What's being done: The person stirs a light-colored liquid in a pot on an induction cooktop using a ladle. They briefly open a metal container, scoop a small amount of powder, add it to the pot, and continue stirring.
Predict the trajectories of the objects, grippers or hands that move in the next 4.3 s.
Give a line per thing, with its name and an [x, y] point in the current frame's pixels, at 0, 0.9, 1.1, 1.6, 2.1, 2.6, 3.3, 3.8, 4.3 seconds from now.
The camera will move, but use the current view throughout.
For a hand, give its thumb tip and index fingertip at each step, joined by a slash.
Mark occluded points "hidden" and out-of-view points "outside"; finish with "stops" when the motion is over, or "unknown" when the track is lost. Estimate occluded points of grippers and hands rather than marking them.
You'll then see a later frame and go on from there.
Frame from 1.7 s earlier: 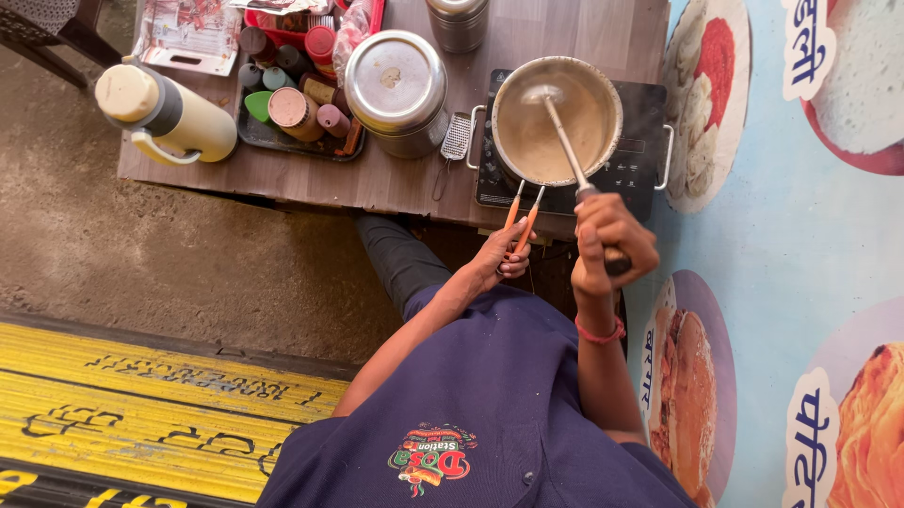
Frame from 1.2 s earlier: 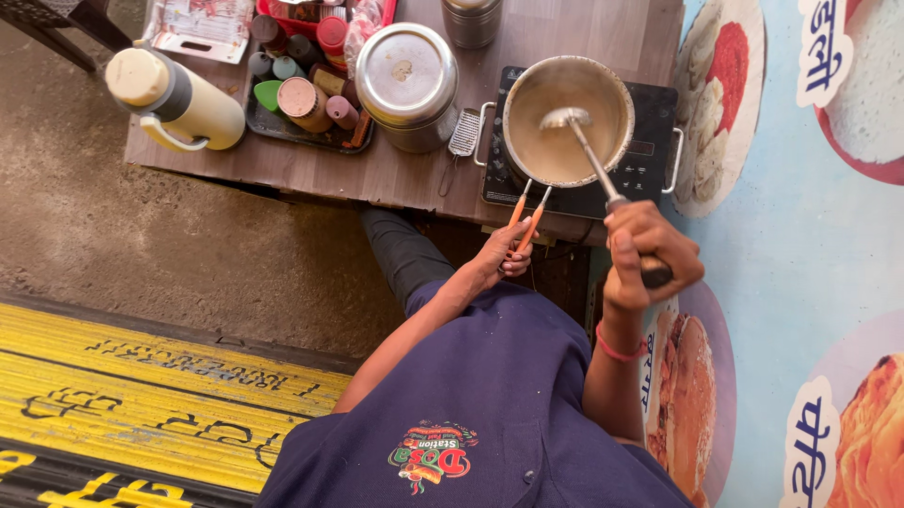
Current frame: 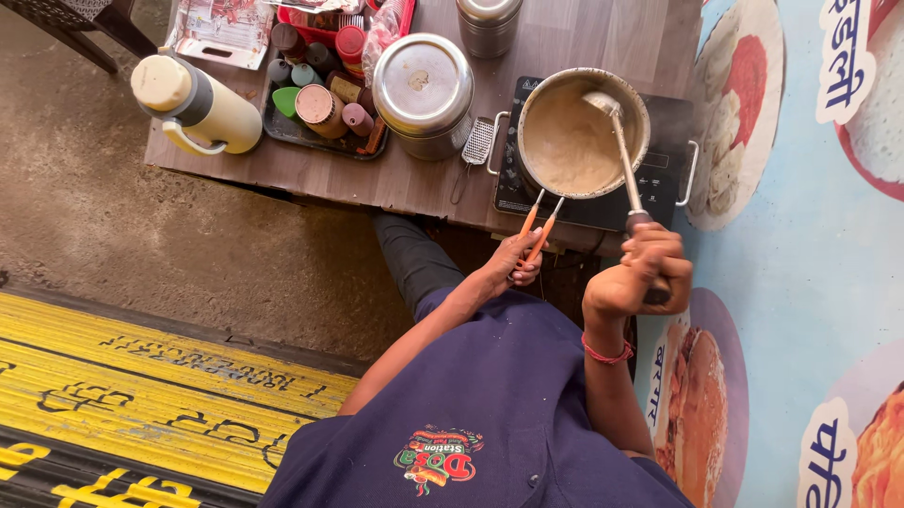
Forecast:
steel ladle with dark handle: [630, 183] [617, 237] [636, 243] [601, 184] [642, 198] [651, 258] [583, 184] [629, 213] [617, 247]
right hand: [660, 250]/[644, 266] [656, 308]/[658, 326] [693, 312]/[690, 330] [633, 250]/[635, 265] [718, 262]/[708, 282] [721, 328]/[713, 346] [570, 238]/[578, 259] [664, 266]/[660, 286] [657, 310]/[662, 331]

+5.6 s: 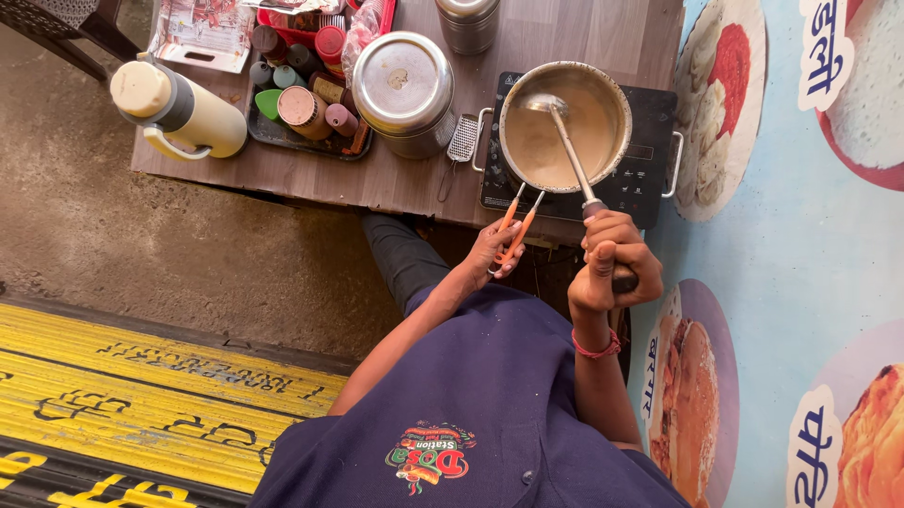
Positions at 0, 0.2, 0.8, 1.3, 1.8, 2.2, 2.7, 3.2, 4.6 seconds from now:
steel ladle with dark handle: [583, 183] [593, 192] [605, 237] [586, 173] [598, 185] [605, 192] [615, 180] [596, 192] [544, 210]
right hand: [607, 242]/[603, 254] [627, 260]/[623, 272] [643, 313]/[642, 323] [599, 239]/[603, 256] [620, 265]/[625, 275] [629, 260]/[630, 273] [662, 257]/[649, 269] [669, 256]/[659, 280] [515, 262]/[522, 280]

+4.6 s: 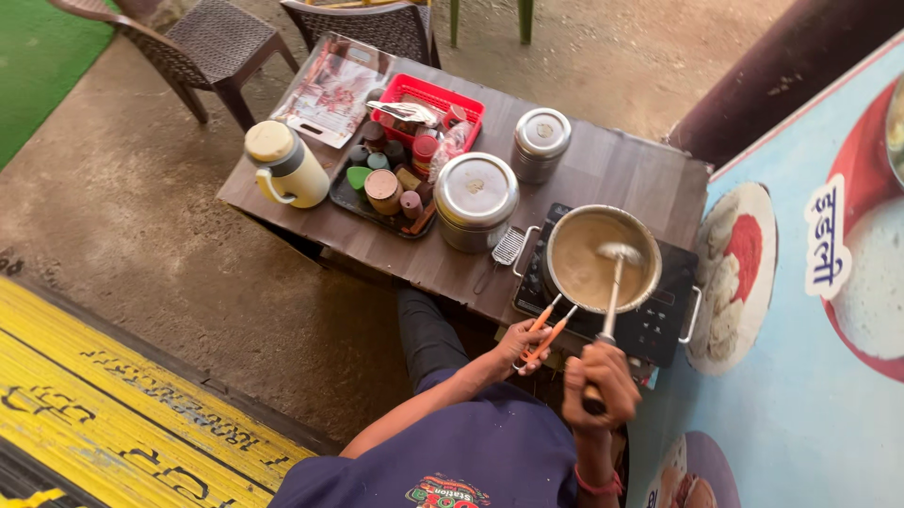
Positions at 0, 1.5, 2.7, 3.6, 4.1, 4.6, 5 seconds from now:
steel ladle with dark handle: [610, 316] [645, 327] [674, 313] [594, 328] [638, 351] [667, 356] [618, 324]
right hand: [576, 353]/[578, 370] [648, 386]/[645, 398] [743, 385]/[729, 398] [595, 403]/[596, 398] [629, 435]/[643, 417] [664, 428]/[691, 413] [656, 388]/[646, 380]

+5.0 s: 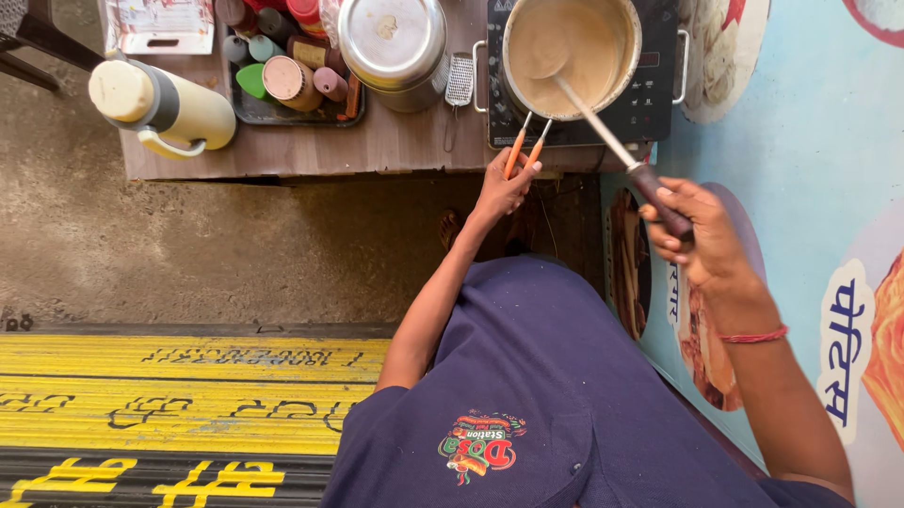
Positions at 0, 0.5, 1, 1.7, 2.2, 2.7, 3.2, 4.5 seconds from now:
steel ladle with dark handle: [605, 134] [643, 141] [687, 134] [584, 142] [653, 147] [647, 147] [583, 153] [579, 141]
right hand: [667, 192]/[654, 185] [689, 244]/[686, 211] [701, 269]/[729, 226] [640, 206]/[627, 193] [682, 264]/[696, 221] [656, 239]/[686, 204] [637, 219]/[624, 202] [624, 213]/[616, 197]

